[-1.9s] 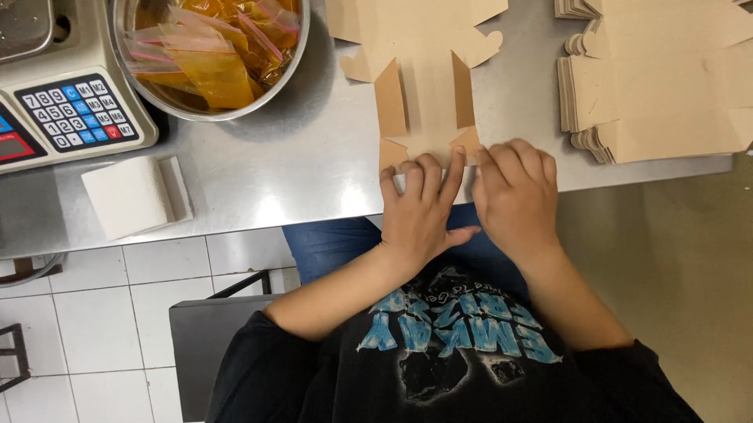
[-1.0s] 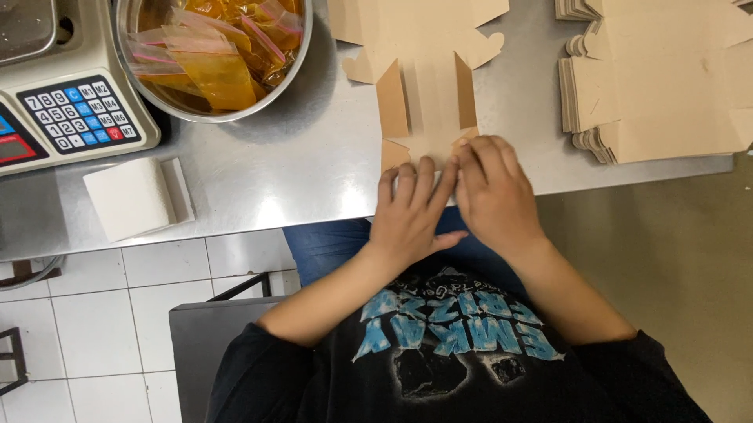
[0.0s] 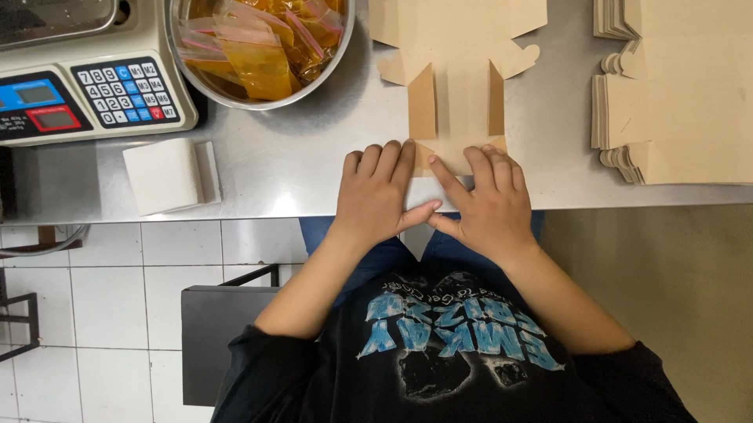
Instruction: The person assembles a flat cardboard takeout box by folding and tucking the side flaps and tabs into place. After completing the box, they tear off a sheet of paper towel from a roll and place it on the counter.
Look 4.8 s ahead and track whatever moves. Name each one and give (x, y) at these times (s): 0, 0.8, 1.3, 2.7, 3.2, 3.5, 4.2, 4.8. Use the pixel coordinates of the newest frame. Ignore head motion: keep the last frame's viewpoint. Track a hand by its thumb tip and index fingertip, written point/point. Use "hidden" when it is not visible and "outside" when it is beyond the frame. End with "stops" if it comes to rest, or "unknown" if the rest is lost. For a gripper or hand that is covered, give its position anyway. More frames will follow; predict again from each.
left hand: (441, 203)/(413, 146) (437, 219)/(407, 169) (437, 220)/(407, 170) (442, 110)/(414, 66) (494, 148)/(479, 80) (497, 144)/(489, 79) stops
right hand: (418, 211)/(431, 159) (419, 215)/(431, 158) (420, 215)/(432, 160) (493, 96)/(513, 54) (487, 102)/(498, 71) (492, 99)/(496, 74) (504, 103)/(512, 101) (501, 86)/(512, 97)

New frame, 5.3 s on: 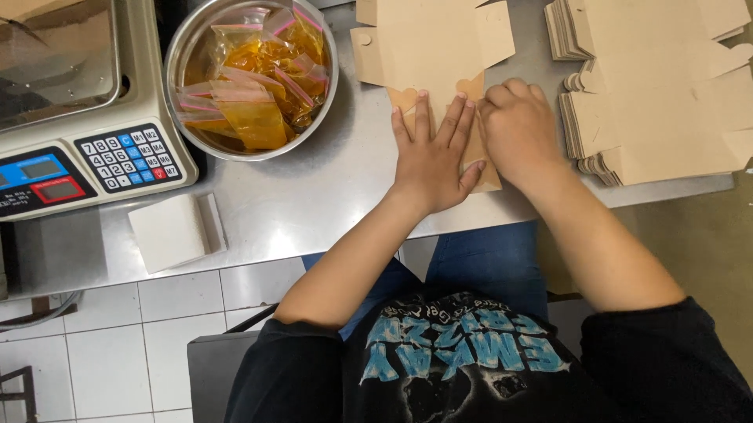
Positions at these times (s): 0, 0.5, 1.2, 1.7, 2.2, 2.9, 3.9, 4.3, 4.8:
right hand: (479, 113)/(489, 116) (481, 107)/(491, 113) (478, 91)/(486, 91) (474, 102)/(485, 103) (462, 125)/(457, 103) (430, 149)/(417, 90) (419, 153)/(413, 106) stops

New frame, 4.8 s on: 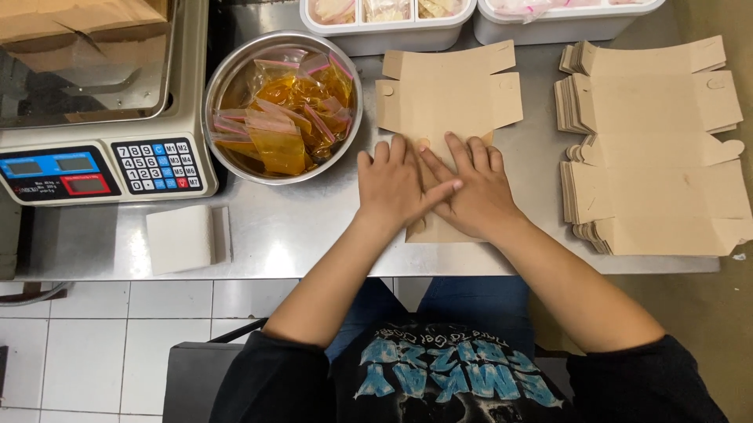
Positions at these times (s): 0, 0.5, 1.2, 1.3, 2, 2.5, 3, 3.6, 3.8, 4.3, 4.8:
left hand: (460, 188)/(407, 149) (462, 187)/(409, 155) (459, 185)/(407, 149) (455, 186)/(405, 145) (437, 139)/(376, 90) (488, 156)/(470, 113) (470, 161)/(479, 118) (471, 160)/(481, 126) stops
right hand: (427, 195)/(425, 153) (428, 194)/(425, 155) (429, 196)/(425, 152) (430, 196)/(426, 152) (500, 119)/(544, 89) (483, 139)/(481, 114) (489, 131)/(490, 128) (489, 129)/(495, 131) (491, 110)/(496, 111) (490, 118)/(496, 125) (490, 130)/(500, 138)

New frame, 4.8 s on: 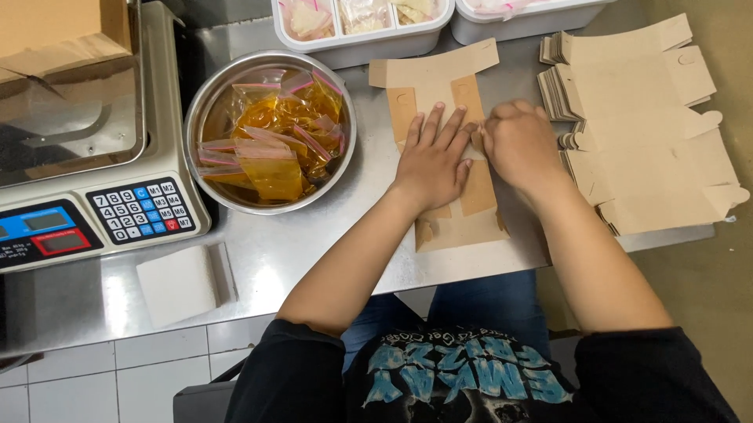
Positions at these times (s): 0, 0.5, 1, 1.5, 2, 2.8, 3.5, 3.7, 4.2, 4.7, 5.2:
left hand: (469, 159)/(473, 125) (469, 160)/(473, 123) (469, 161)/(473, 126) (439, 147)/(444, 110) (399, 120)/(399, 85) (414, 179)/(396, 142) (403, 130)/(390, 108) (401, 158)/(392, 131) (415, 158)/(396, 127) (410, 164)/(392, 132) (410, 157)/(394, 127)
right hand: (482, 129)/(492, 136) (475, 94)/(479, 97) (479, 118)/(486, 124) (468, 102)/(473, 90) (410, 168)/(414, 110) (416, 172)/(412, 122) stops

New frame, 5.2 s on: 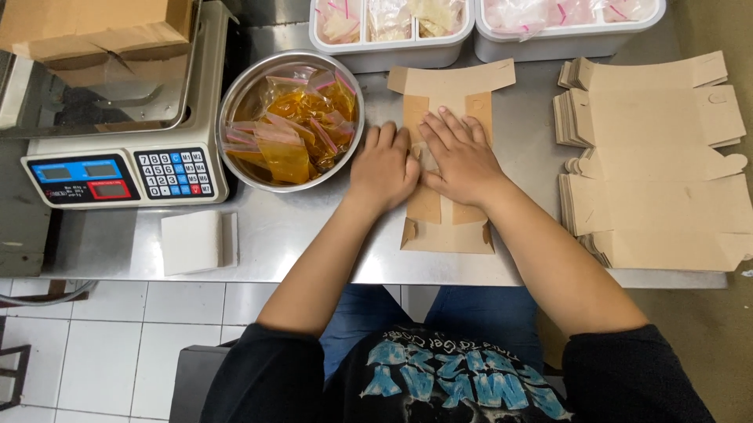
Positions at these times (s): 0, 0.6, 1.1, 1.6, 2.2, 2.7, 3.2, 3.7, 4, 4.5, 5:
left hand: (414, 160)/(405, 131) (417, 153)/(405, 125) (421, 130)/(406, 109) (422, 117)/(403, 97) (445, 121)/(427, 81) (472, 120)/(472, 89) stops
right hand: (419, 175)/(423, 129) (421, 175)/(423, 129) (415, 176)/(425, 129) (478, 108)/(503, 81) (491, 105)/(502, 74) (486, 106)/(482, 91) (489, 86)/(497, 98) (485, 95)/(488, 72) (488, 98)/(496, 101) (486, 93)/(490, 82) (480, 96)/(488, 77)

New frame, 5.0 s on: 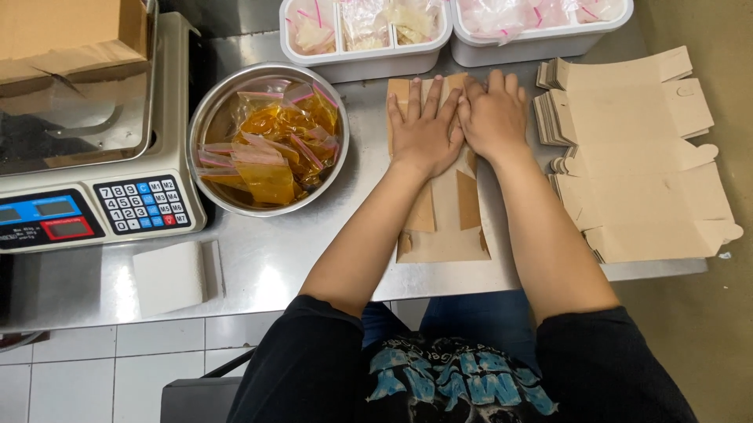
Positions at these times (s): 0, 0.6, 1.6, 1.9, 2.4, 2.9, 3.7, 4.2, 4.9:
left hand: (461, 122)/(456, 90) (417, 95)/(414, 74) (404, 129)/(391, 96) (399, 120)/(389, 89) (403, 108)/(388, 81) (407, 107)/(390, 82) (406, 121)/(391, 99) (404, 137)/(373, 95) (432, 243)/(404, 172)
right hand: (461, 99)/(467, 79) (432, 118)/(439, 72) (408, 124)/(405, 95) (410, 125)/(406, 95) (413, 125)/(405, 95) (416, 128)/(407, 96) (412, 126)/(406, 96) (476, 85)/(484, 54) (458, 238)/(497, 173)

